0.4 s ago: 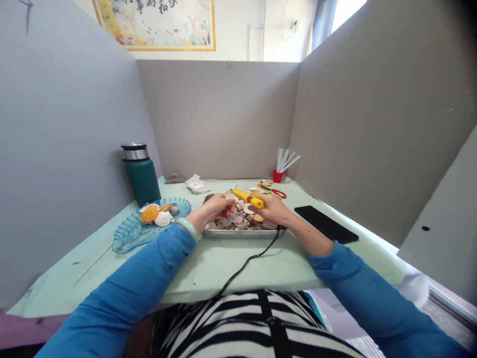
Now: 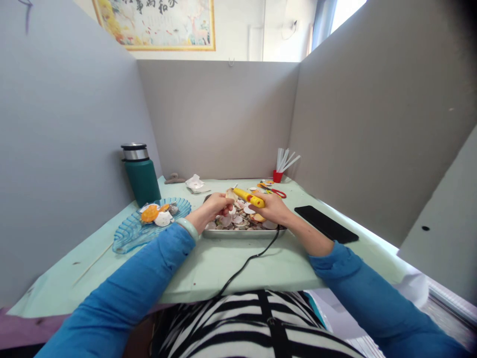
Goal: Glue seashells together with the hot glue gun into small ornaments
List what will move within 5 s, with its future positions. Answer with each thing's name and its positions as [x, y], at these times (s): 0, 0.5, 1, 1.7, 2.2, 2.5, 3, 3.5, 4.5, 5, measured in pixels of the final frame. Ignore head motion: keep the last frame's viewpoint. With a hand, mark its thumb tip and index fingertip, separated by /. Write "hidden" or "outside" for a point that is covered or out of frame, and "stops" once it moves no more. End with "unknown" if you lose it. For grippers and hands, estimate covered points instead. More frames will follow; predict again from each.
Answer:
cream scallop seashell: [230, 197] [230, 197] [230, 197] [230, 197] [230, 196] [230, 196] [230, 196] [230, 196] [235, 199] [238, 206]
left hand: [235, 202]/[231, 204] [233, 204]/[228, 204] [234, 203]/[228, 204] [235, 203]/[229, 204] [234, 203]/[229, 205] [233, 203]/[229, 204] [234, 202]/[229, 205] [234, 203]/[229, 205] [237, 203]/[234, 208] [239, 213]/[233, 218]

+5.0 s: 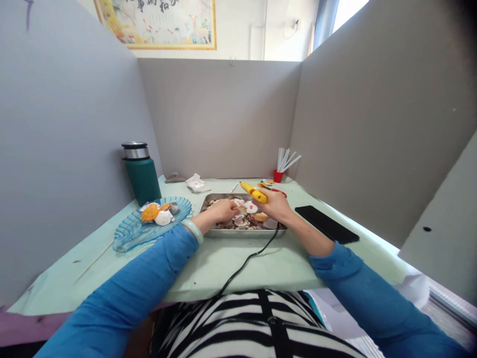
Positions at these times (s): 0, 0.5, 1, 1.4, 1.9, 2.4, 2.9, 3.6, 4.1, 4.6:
yellow hot glue gun: [255, 194] [253, 198] [250, 195] [248, 199] [248, 202] [249, 206] stops
cream scallop seashell: [238, 206] [231, 194] [226, 190] [227, 190] [227, 189] [230, 194] [236, 196] [239, 200] stops
left hand: [239, 213]/[234, 217] [230, 199]/[230, 205] [227, 194]/[228, 198] [228, 194]/[228, 197] [227, 194]/[228, 196] [232, 197]/[233, 199] [238, 200]/[238, 204] [242, 196]/[240, 206] [242, 197]/[240, 205] [242, 196]/[241, 200]
right hand: [253, 201]/[254, 196] [252, 207]/[252, 197] [256, 204]/[258, 195] [250, 202]/[251, 195] [239, 208]/[239, 209] [249, 194]/[246, 196] [248, 194]/[246, 194] [247, 194]/[247, 195] stops

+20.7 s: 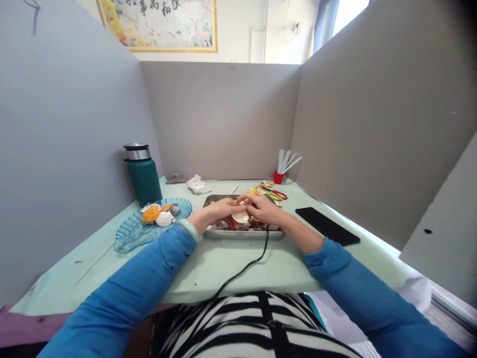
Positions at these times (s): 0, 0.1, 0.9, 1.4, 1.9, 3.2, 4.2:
left hand: [250, 208]/[245, 217] [250, 208]/[244, 217] [249, 208]/[245, 216] [247, 203]/[243, 209] [245, 201]/[242, 207] stops
right hand: [249, 206]/[239, 204] [249, 206]/[239, 204] [248, 206]/[238, 203] [244, 201]/[245, 207] [244, 202]/[249, 211] stops

